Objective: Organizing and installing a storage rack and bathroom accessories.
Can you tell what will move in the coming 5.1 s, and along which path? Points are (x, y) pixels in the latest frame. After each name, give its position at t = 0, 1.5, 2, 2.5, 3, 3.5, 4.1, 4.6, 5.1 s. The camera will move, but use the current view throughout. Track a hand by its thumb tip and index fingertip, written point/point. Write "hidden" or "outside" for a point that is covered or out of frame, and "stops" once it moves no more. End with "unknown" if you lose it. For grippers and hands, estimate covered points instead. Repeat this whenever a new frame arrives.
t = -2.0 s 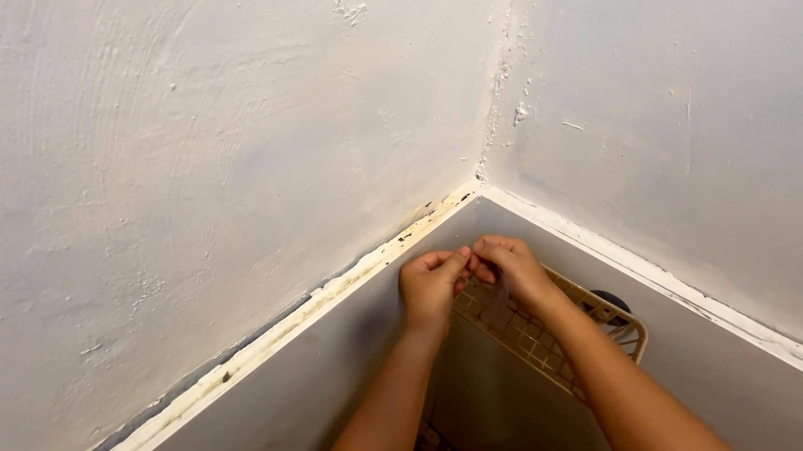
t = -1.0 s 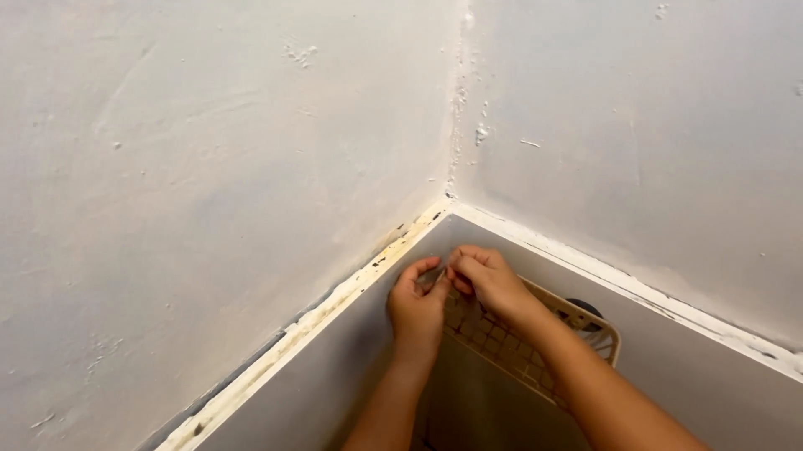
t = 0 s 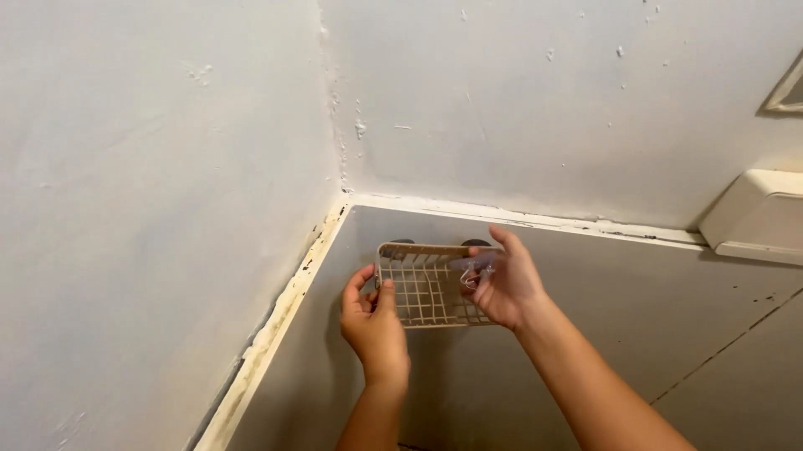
beige plastic basket rack: (437, 286) (457, 324) (461, 369) (461, 370) (482, 413) (464, 418) (496, 436) (492, 421) (487, 413)
clear adhesive hook pad: hidden (456, 331) (470, 348) (473, 341) (471, 345) (476, 345) (486, 342) hidden hidden
clear adhesive hook pad: (474, 268) (497, 378) (495, 387) (501, 383) (504, 391) (506, 385) (505, 388) (503, 383) (498, 377)
left hand: (388, 283)/(374, 269) (446, 347)/(445, 337) (454, 374)/(450, 336) (462, 360)/(457, 337) (464, 356)/(451, 316) (481, 355)/(472, 340) (494, 348)/(486, 352) (495, 333)/(488, 345) (479, 324)/(482, 329)
right hand: (494, 229)/(476, 251) (495, 338)/(487, 341) (488, 340)/(483, 344) (497, 340)/(488, 344) (496, 345)/(494, 352) (503, 335)/(490, 347) (503, 334)/(490, 329) (499, 333)/(476, 323) (489, 324)/(467, 316)

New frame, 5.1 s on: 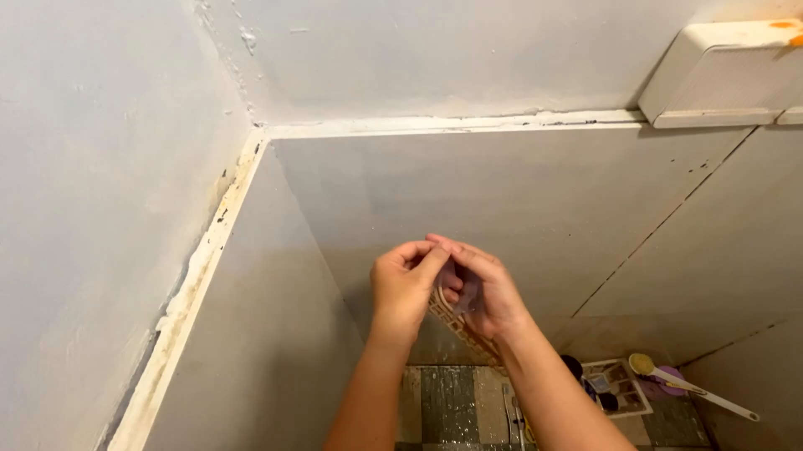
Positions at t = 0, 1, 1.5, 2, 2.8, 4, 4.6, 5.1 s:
beige plastic basket rack: (462, 328) (458, 323) (458, 318) (450, 318) (448, 324) (442, 304) (429, 304) (428, 302)
clear adhesive hook pad: hidden hidden hidden hidden (433, 246) (430, 226) (438, 226) (425, 231)
clear adhesive hook pad: (469, 293) (468, 293) (465, 293) (457, 292) (452, 290) (457, 273) (465, 269) (451, 272)
transparent backing film: hidden hidden hidden hidden hidden (408, 231) (381, 226) hidden
left hand: (444, 244)/(448, 249) (438, 247)/(443, 250) (430, 248)/(438, 252) (432, 234)/(431, 242) (422, 228)/(424, 237) (389, 217)/(392, 216) (349, 228)/(355, 224) (383, 269)/(361, 239)
right hand: (454, 242)/(431, 239) (450, 246)/(427, 240) (447, 246)/(426, 241) (440, 241)/(424, 230) (442, 240)/(446, 236) (456, 220)/(456, 215) (470, 214)/(469, 210) (454, 216)/(451, 215)

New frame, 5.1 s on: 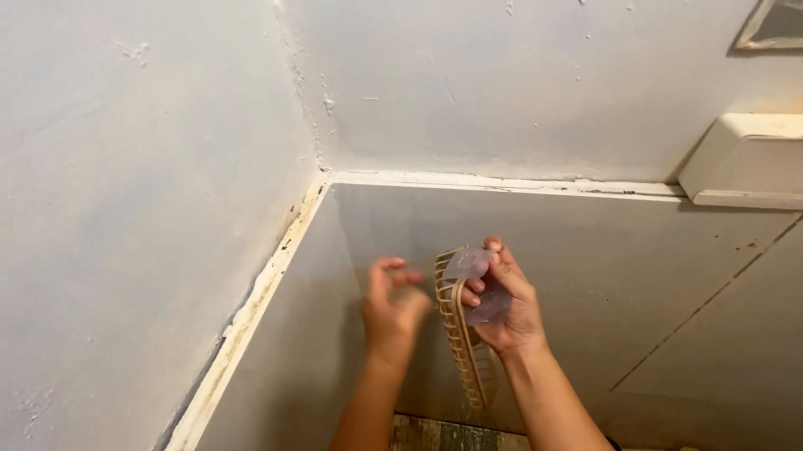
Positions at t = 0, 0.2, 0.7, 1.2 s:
beige plastic basket rack: (464, 332) (438, 333) (375, 307) (370, 308)
clear adhesive hook pad: (467, 263) (428, 259) (314, 244) (296, 248)
clear adhesive hook pad: (489, 304) (455, 297) (347, 255) (339, 254)
left hand: (422, 296)/(404, 266) (441, 336)/(425, 292) (350, 310)/(357, 302) (337, 317)/(340, 308)
right hand: (496, 251)/(493, 250) (454, 243)/(451, 240) (318, 230)/(317, 230) (300, 236)/(298, 235)

